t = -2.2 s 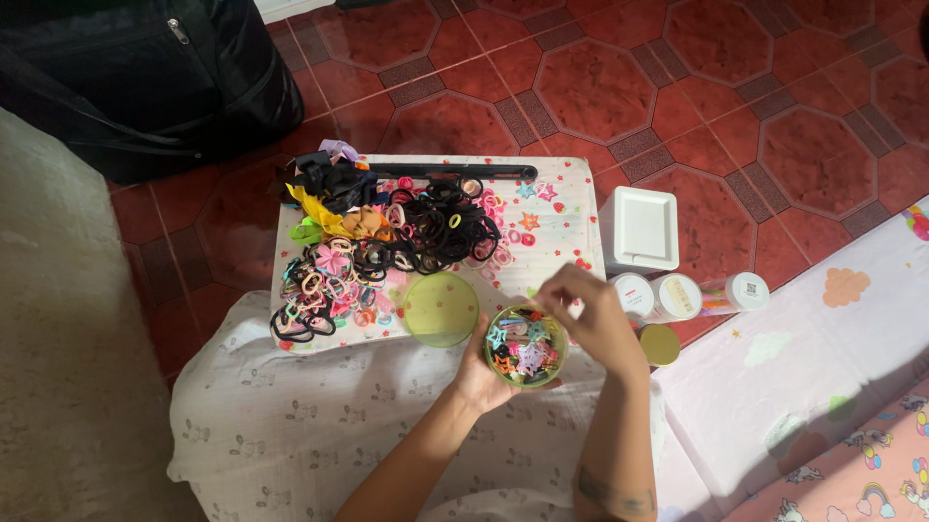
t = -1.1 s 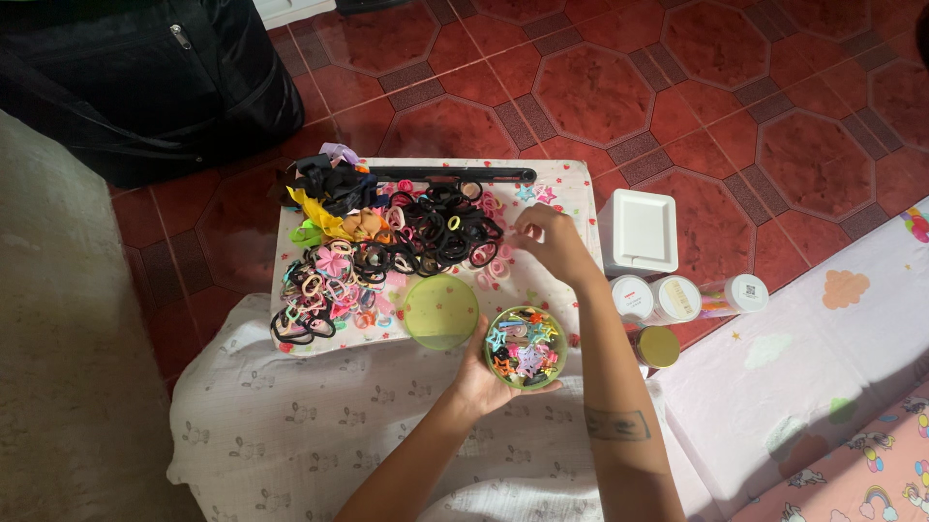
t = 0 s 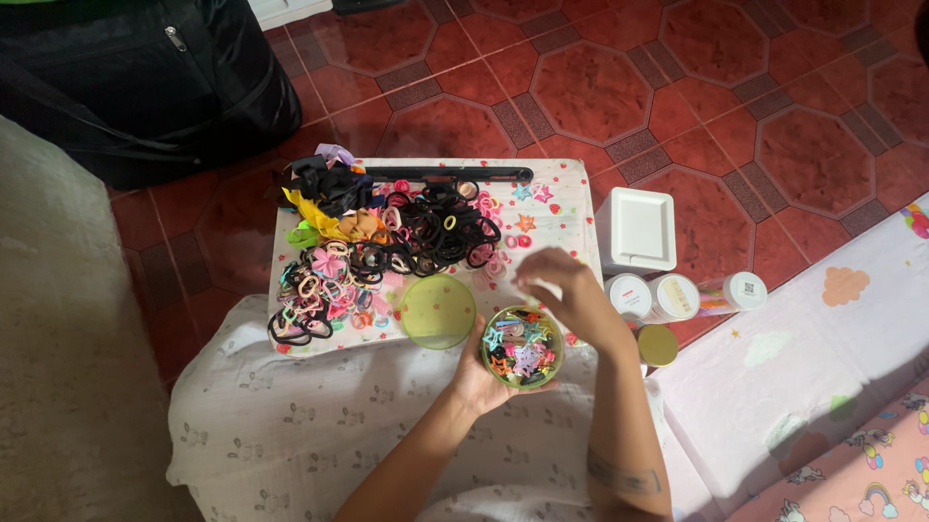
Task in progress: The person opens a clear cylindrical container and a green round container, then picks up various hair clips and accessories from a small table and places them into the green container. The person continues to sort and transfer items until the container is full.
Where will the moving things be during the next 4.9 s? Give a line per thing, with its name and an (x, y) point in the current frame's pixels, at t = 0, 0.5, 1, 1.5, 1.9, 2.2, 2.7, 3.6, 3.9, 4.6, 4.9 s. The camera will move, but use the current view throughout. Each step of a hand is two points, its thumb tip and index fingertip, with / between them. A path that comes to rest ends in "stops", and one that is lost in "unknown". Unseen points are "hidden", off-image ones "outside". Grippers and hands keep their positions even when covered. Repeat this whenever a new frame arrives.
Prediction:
green round container: (521, 348) (520, 348) (523, 347) (525, 349) (521, 347) (520, 349) (525, 347) (525, 349) (523, 348) (526, 323) (520, 318)
small pale pink hair clip: (517, 286) (531, 334) (535, 333) (535, 335) (532, 333) hidden hidden hidden hidden hidden hidden
orange star hair clip: (524, 223) (524, 223) (524, 223) (529, 224) (536, 293) (540, 325) (546, 360) (545, 362) (542, 362) (545, 335) (540, 328)
pink star hair clip: (543, 193) (543, 193) (543, 193) (543, 193) (543, 193) (543, 193) (543, 193) (565, 224) (544, 250) (559, 251) (546, 256)
left hand: (474, 316)/(532, 313) (474, 315)/(531, 313) (475, 315)/(527, 306) (476, 316)/(527, 307) (473, 314)/(534, 313) (473, 316)/(526, 308) (477, 316)/(531, 310) (476, 317)/(527, 307) (477, 316)/(533, 313) (478, 289)/(537, 287) (471, 288)/(530, 283)
right hand: (526, 293)/(522, 282) (545, 302)/(540, 285) (528, 247)/(532, 230) (526, 226)/(532, 218) (540, 294)/(542, 285) (530, 360)/(538, 342) (545, 219)/(554, 203) (563, 226)/(571, 223) (573, 269)/(565, 256) (552, 250)/(556, 234) (539, 254)/(547, 247)

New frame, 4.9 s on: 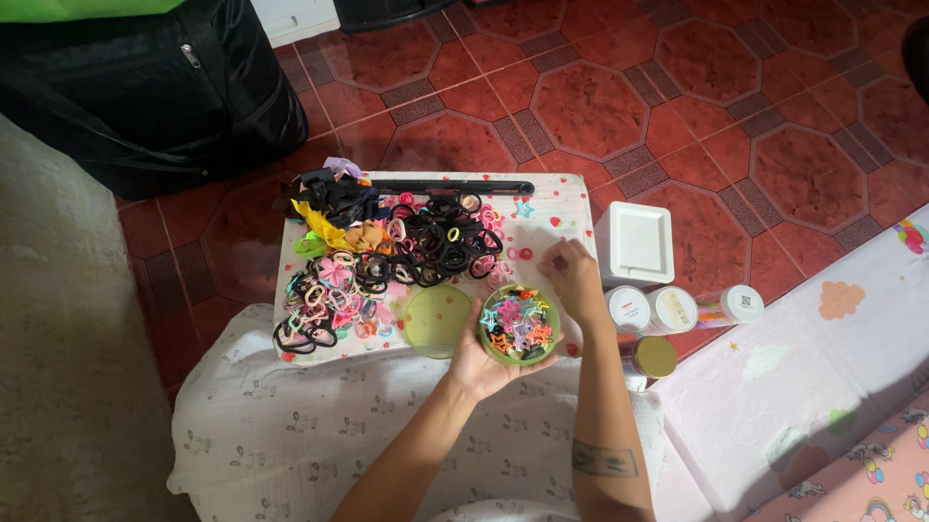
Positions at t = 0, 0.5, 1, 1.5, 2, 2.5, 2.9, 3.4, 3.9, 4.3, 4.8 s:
green round container: (520, 326) (519, 328) (519, 328) (521, 327) (518, 327) (518, 327) (479, 316) (413, 329) (412, 335) (433, 332) (457, 332)
translucent green round lid: (437, 320) (437, 320) (437, 320) (437, 320) (437, 320) (437, 320) (437, 320) (437, 320) (448, 317) (501, 311) (424, 369)
orange star hair clip: (540, 335) (541, 335) (541, 335) (542, 334) (540, 334) (540, 333) (506, 323) (440, 334) (437, 338) (460, 338) hidden
pink star hair clip: (546, 265) (513, 311) (506, 312) (507, 310) (505, 311) hidden hidden hidden hidden hidden hidden
light blue star hair clip: (523, 209) (523, 209) (523, 209) (531, 208) (522, 300) (518, 315) (480, 303) (411, 319) (406, 326) (429, 323) hidden
left hand: (472, 296)/(530, 292) (472, 300)/(529, 298) (473, 301)/(530, 296) (474, 301)/(529, 298) (471, 301)/(523, 294) (472, 298)/(527, 294) (426, 289)/(489, 276) (354, 311)/(426, 287) (354, 319)/(413, 295) (376, 312)/(438, 291) (410, 312)/(463, 298)
right hand: (539, 264)/(546, 257) (523, 325)/(532, 310) (547, 232)/(552, 222) (525, 216)/(529, 203) (527, 310)/(534, 298) (565, 276)/(571, 273) (522, 330)/(518, 303) (471, 357)/(478, 331) (439, 356)/(452, 299) (519, 324)/(538, 251) (452, 382)/(446, 303)

